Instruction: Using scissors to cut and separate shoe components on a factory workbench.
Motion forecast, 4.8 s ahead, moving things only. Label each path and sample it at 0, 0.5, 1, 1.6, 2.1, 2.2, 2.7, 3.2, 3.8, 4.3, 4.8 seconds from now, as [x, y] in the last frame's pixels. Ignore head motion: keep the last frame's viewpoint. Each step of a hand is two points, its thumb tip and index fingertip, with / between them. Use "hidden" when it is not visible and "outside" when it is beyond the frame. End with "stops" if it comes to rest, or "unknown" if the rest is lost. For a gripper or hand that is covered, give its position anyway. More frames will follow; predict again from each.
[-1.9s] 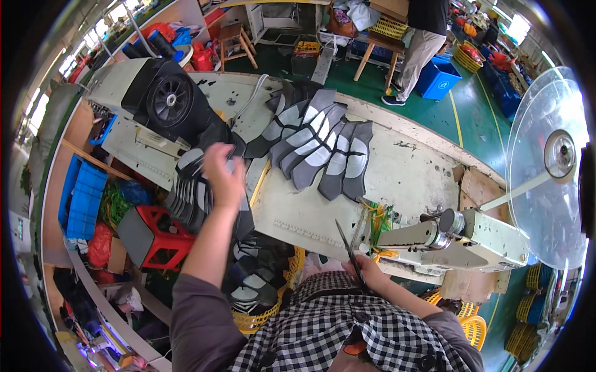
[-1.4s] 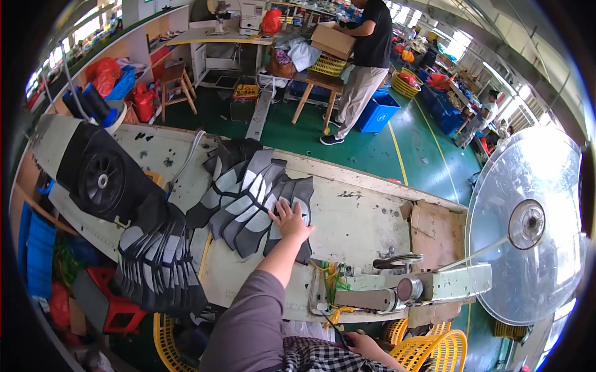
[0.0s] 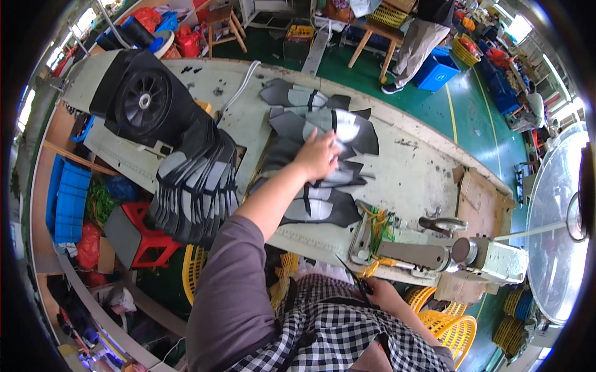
black-handled scissors: [359, 284] [366, 279] [368, 281] [344, 271] [348, 255] [349, 252] [348, 246] [347, 227] [324, 189] [331, 254] [333, 270]
batch of strap-linked black and grey shoe pieces: [315, 158] [315, 170] [312, 194] [313, 234] [308, 238] [310, 235] [312, 257] [313, 244] [308, 207] [303, 232] [302, 243]
left hand: [335, 160]/[337, 152] [315, 206]/[315, 208] [311, 226]/[310, 223] [302, 253]/[298, 247] [301, 255]/[298, 247] [303, 254]/[300, 247] [303, 269]/[303, 255] [313, 257]/[308, 241] [300, 215]/[304, 217] [290, 250]/[282, 246] [285, 262]/[286, 250]
right hand: [357, 294]/[363, 288] [360, 289]/[366, 285] [364, 292]/[369, 286] [340, 273]/[347, 283] [341, 263]/[356, 264] [341, 257]/[354, 261] [335, 260]/[344, 250] [329, 243]/[332, 238] [329, 201]/[338, 192] [327, 261]/[342, 256] [330, 264]/[331, 283]

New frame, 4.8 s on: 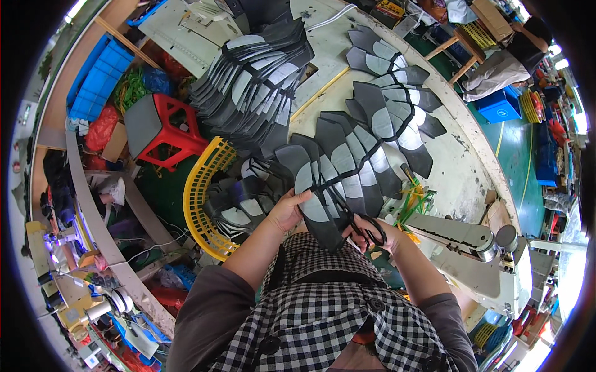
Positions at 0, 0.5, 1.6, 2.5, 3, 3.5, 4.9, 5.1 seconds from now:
black-handled scissors: [355, 221] [362, 214] [380, 195] [357, 188] [377, 183] [382, 185] [352, 195] [349, 192]
batch of strap-linked black and grey shoe pieces: [333, 181] [331, 181] [346, 175] [339, 161] [356, 150] [347, 153] [325, 162] [323, 164]
left hand: [309, 192]/[314, 182] [313, 196]/[316, 185] [333, 184]/[329, 171] [327, 165]/[332, 159] [347, 147]/[355, 148] [331, 159]/[329, 134] [300, 149]/[313, 150] [301, 159]/[315, 158]
right hand: [356, 213]/[345, 236] [363, 214]/[358, 236] [376, 193]/[370, 215] [363, 182]/[352, 207] [374, 175]/[368, 196] [381, 181]/[368, 201] [358, 194]/[343, 221] [352, 189]/[341, 215]

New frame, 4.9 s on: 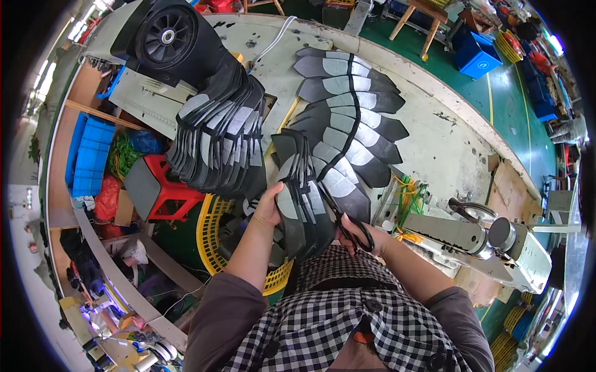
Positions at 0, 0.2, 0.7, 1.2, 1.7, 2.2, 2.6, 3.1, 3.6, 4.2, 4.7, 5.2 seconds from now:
black-handled scissors: [341, 216] [339, 213] [360, 214] [340, 210] [354, 196] [353, 203] [363, 193] [350, 207] [359, 197] [346, 213] [355, 204] [352, 210]
batch of strap-linked black and grey shoe pieces: [309, 189] [309, 191] [325, 192] [307, 196] [317, 180] [323, 180] [332, 165] [305, 186] [308, 188] [306, 194] [315, 189] [308, 199]
left hand: [281, 184]/[295, 179] [285, 193]/[300, 186] [308, 197]/[318, 187] [287, 202]/[294, 189] [312, 182]/[292, 173] [314, 181]/[322, 179] [315, 165]/[325, 163] [283, 188]/[296, 183] [292, 189]/[304, 180] [282, 195]/[297, 192] [301, 189]/[311, 185] [292, 205]/[300, 197]
right hand: [345, 215]/[340, 241] [339, 211]/[337, 235] [355, 208]/[359, 231] [340, 207]/[342, 232] [351, 191]/[358, 216] [342, 195]/[349, 216] [356, 187]/[357, 212] [349, 203]/[350, 230] [351, 190]/[356, 215] [341, 208]/[346, 233] [347, 202]/[357, 224] [342, 205]/[348, 220]

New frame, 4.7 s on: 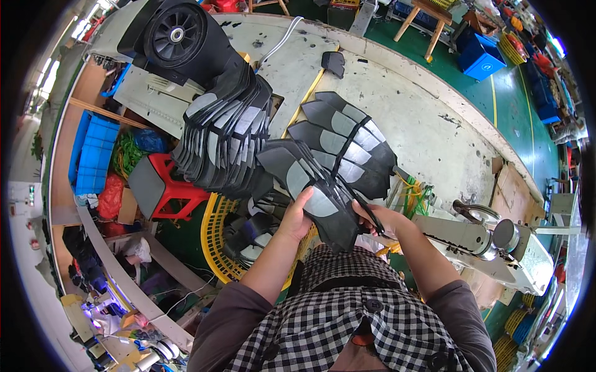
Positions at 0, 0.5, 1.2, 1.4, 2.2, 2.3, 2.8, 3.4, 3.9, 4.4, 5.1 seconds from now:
black-handled scissors: [361, 204] [358, 210] [360, 218] [355, 215] [365, 205] [365, 206] [358, 202] [369, 212] [361, 220] [352, 211] [367, 184]
batch of strap-linked black and grey shoe pieces: [321, 189] [314, 198] [317, 193] [313, 195] [326, 183] [324, 187] [325, 183] [340, 178] [326, 186] [318, 191] [336, 180]
left hand: [307, 189]/[317, 185] [298, 204]/[306, 196] [296, 181]/[311, 182] [292, 185]/[305, 186] [308, 174]/[318, 173] [301, 172]/[316, 174] [306, 169]/[318, 170] [333, 167]/[335, 166] [301, 170]/[319, 172] [282, 173]/[305, 171] [346, 181]/[321, 167]
right hand: [353, 202]/[362, 223] [348, 204]/[354, 220] [357, 215]/[357, 238] [351, 208]/[351, 234] [368, 199]/[365, 230] [366, 199]/[361, 229] [360, 195]/[353, 221] [371, 211]/[363, 234] [368, 217]/[359, 242] [360, 205]/[349, 229] [362, 180]/[358, 191]

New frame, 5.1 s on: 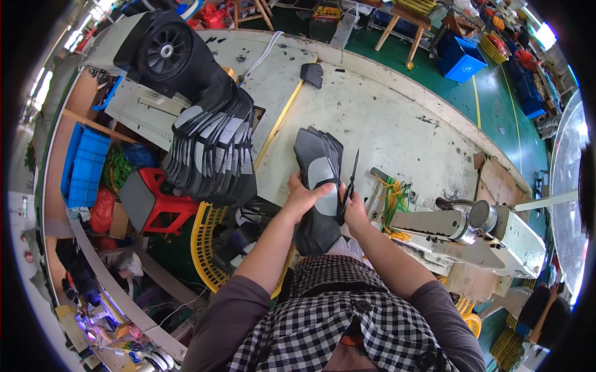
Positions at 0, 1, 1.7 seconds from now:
black-handled scissors: [350, 189] [337, 168] [300, 144]
batch of strap-linked black and grey shoe pieces: [319, 186] [305, 163] [280, 147]
left hand: [329, 186]/[305, 175] [179, 135]/[183, 138] [199, 122]/[194, 124]
right hand: [344, 185]/[342, 196] [313, 182]/[318, 165] [277, 150]/[294, 146]

